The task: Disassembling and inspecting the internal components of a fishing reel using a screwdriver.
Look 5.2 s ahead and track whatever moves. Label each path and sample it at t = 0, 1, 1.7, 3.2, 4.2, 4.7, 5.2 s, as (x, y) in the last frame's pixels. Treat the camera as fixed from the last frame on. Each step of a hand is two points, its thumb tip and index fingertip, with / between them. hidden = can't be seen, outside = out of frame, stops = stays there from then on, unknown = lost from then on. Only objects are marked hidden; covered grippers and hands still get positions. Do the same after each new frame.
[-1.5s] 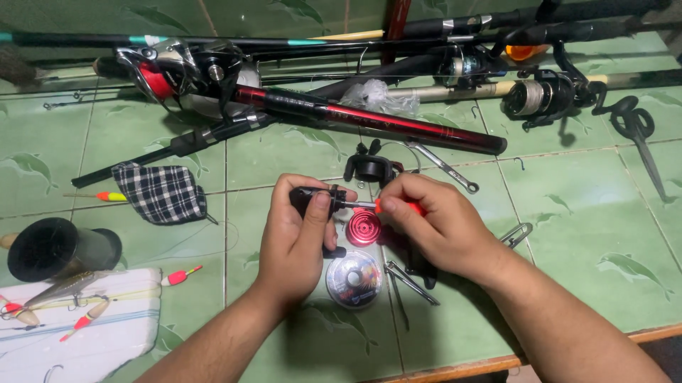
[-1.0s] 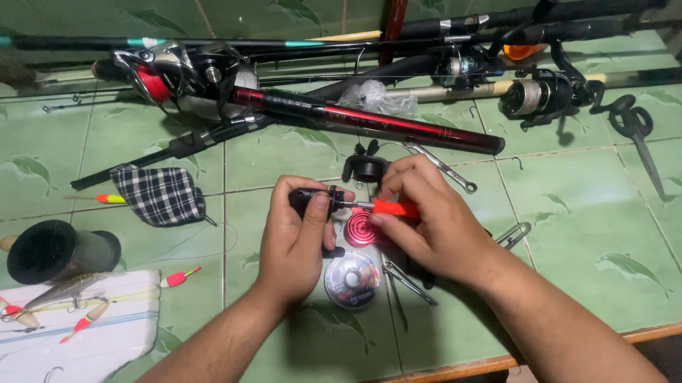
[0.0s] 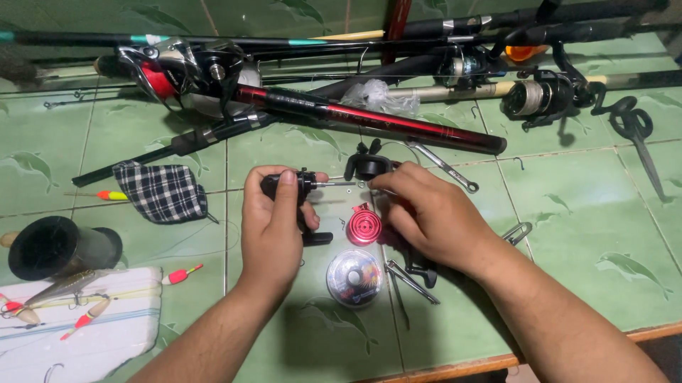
black fishing reel body: (290, 186) (312, 208) (324, 217) (323, 216) (324, 204) stops
orange-handled screwdriver: (396, 210) (397, 226) (392, 227) (419, 225) (406, 205) (411, 197) (406, 201)
left hand: (283, 172)/(292, 173) (319, 196)/(320, 189) (334, 210)/(335, 204) (327, 212)/(329, 211) (316, 197)/(328, 201) stops
right hand: (397, 205)/(373, 185) (381, 226)/(369, 214) (397, 212)/(387, 210) (409, 224)/(444, 202) (424, 197)/(412, 182) (428, 197)/(418, 190) (419, 204)/(409, 182)

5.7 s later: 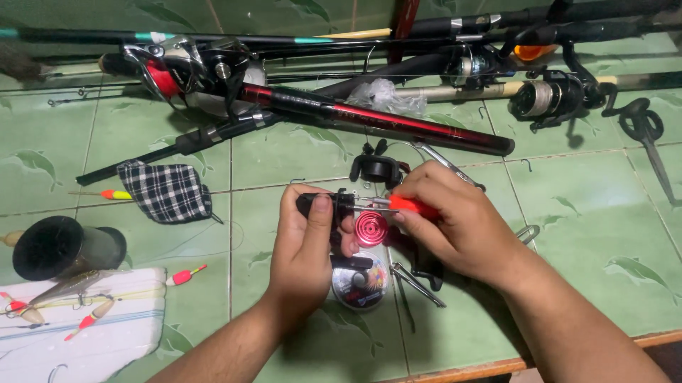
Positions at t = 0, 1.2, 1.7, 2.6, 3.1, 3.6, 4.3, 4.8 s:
black fishing reel body: (326, 206) (328, 208) (330, 212) (331, 213) (317, 200) (315, 197) (321, 199) (328, 203)
orange-handled screwdriver: (406, 205) (410, 209) (412, 214) (407, 208) hidden hidden (418, 202) (400, 223)
left hand: (326, 203)/(332, 200) (327, 203)/(333, 205) (338, 210)/(337, 204) (337, 211)/(337, 207) (311, 192)/(319, 195) (296, 180)/(310, 191) (295, 178)/(315, 195) (307, 182)/(326, 192)
right hand: (399, 215)/(392, 201) (405, 221)/(397, 203) (408, 228)/(407, 213) (407, 223)/(389, 187) (411, 216)/(388, 187) (400, 204)/(388, 193) (399, 206)/(391, 183) (380, 226)/(368, 212)

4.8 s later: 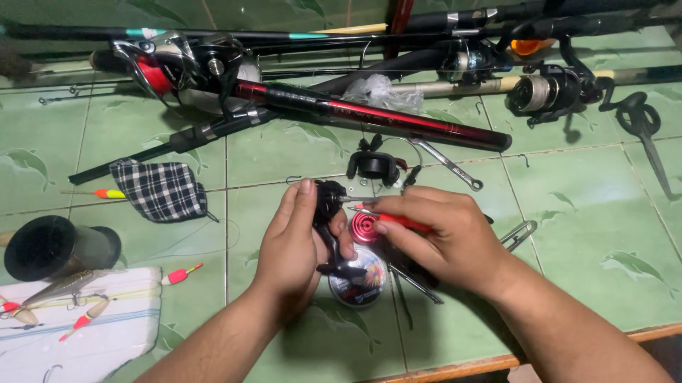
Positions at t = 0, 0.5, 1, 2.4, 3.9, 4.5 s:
black fishing reel body: (325, 201) (328, 203) (327, 205) (342, 208) (333, 205) (332, 205)
orange-handled screwdriver: (397, 221) (400, 223) (393, 220) (407, 217) (398, 208) (399, 203)
left hand: (304, 180)/(324, 190) (318, 190)/(331, 190) (322, 196)/(330, 193) (325, 190)/(339, 204) (315, 188)/(329, 202) (312, 188)/(327, 201)
right hand: (378, 225)/(365, 210) (384, 227)/(373, 216) (403, 220)/(387, 209) (404, 226)/(412, 204) (404, 216)/(398, 205) (407, 211)/(405, 186)

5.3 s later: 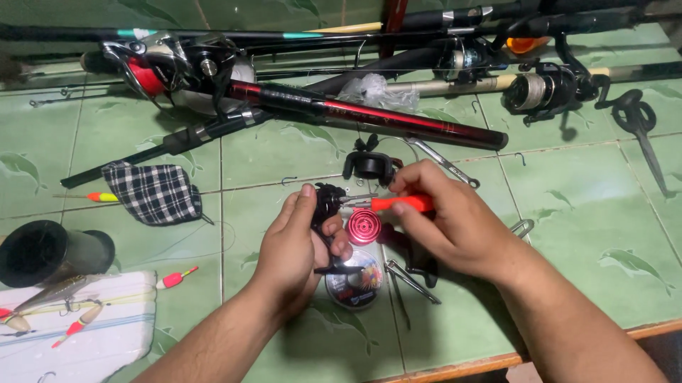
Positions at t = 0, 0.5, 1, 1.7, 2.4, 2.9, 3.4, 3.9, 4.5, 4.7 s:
black fishing reel body: (325, 203) (319, 198) (310, 195) (312, 194) (313, 194) (313, 196) (333, 213) (340, 219) (327, 208) (304, 191)
orange-handled screwdriver: (393, 204) (394, 198) (412, 195) (421, 192) (416, 198) (419, 195) (417, 214) (411, 230) (426, 221) (440, 189)
small metal pinion gear: hidden hidden hidden hidden hidden hidden hidden (374, 224) (360, 210) (333, 180)
left hand: (305, 188)/(323, 196) (299, 183)/(319, 195) (290, 180)/(309, 187) (293, 181)/(311, 185) (293, 181)/(312, 183) (290, 179)/(305, 185) (345, 218)/(342, 194) (351, 225)/(351, 201) (330, 206)/(334, 196) (295, 184)/(304, 178)
right hand: (402, 213)/(399, 195) (395, 211)/(387, 199) (418, 209)/(410, 192) (427, 206)/(424, 191) (423, 213)/(414, 197) (419, 206)/(421, 196) (387, 239)/(386, 199) (374, 239)/(376, 211) (390, 226)/(392, 199) (411, 200)/(408, 177)

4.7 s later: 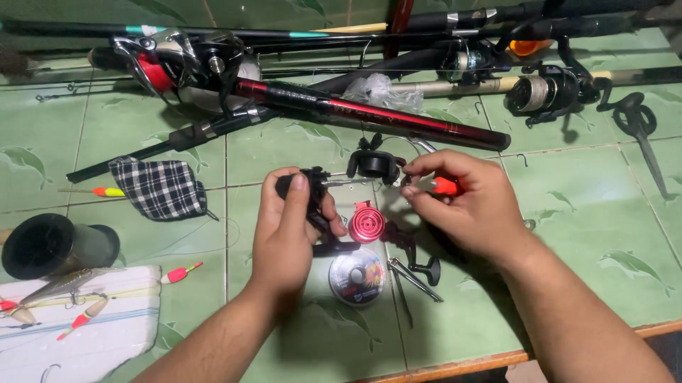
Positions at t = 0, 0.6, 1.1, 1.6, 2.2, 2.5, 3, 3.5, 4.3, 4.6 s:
black fishing reel body: (306, 187) (303, 184) (342, 211) (320, 197) (297, 184) (299, 183) (301, 183) (298, 185) (322, 202) (349, 221)
orange-handled screwdriver: (441, 186) (413, 195) (416, 228) (430, 210) (423, 190) (415, 193) (459, 179) (454, 184) (446, 194) (435, 223)
small metal pinion gear: (335, 177) (333, 177) (374, 211) (389, 196) (387, 194) (386, 191) stops
left hand: (297, 180)/(306, 175) (288, 173)/(300, 172) (344, 211)/(347, 200) (317, 194)/(327, 183) (277, 173)/(292, 170) (279, 174)/(294, 172) (281, 175)/(296, 172) (283, 178)/(300, 172) (319, 207)/(327, 185) (355, 238)/(349, 203)
right hand: (413, 197)/(410, 175) (401, 206)/(393, 183) (381, 222)/(384, 211) (400, 210)/(400, 197) (409, 199)/(401, 190) (405, 200)/(395, 186) (425, 169)/(412, 186) (631, 280)/(559, 309) (409, 189)/(383, 174) (391, 218)/(382, 199)

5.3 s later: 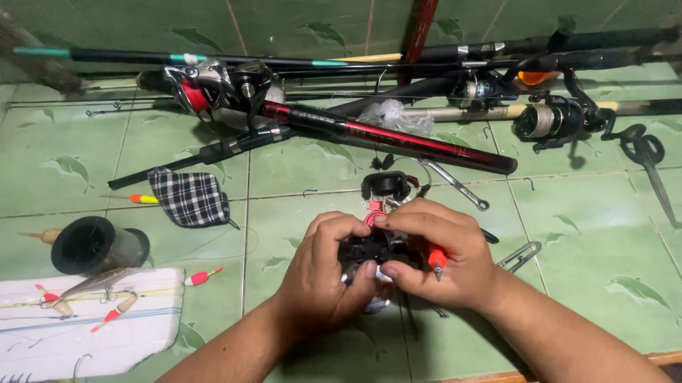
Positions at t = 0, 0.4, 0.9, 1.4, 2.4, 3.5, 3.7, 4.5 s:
black fishing reel body: (365, 250) (370, 254) (338, 212) (339, 204) (339, 216) stops
orange-handled screwdriver: (437, 260) (436, 256) (443, 202) (410, 226) (404, 236) (404, 227) (408, 211) (407, 221)
left hand: (372, 267)/(362, 228) (374, 269)/(366, 233) (354, 229)/(346, 187) (326, 223)/(343, 170) (333, 243)/(353, 183) (339, 240)/(347, 180) (341, 242)/(344, 180) (335, 241)/(338, 182)
right hand: (388, 270)/(382, 226) (393, 268)/(386, 230) (443, 222)/(436, 179) (401, 235)/(400, 211) (400, 241)/(390, 227) (415, 237)/(404, 202) (412, 213)/(413, 201) (430, 213)/(410, 210)

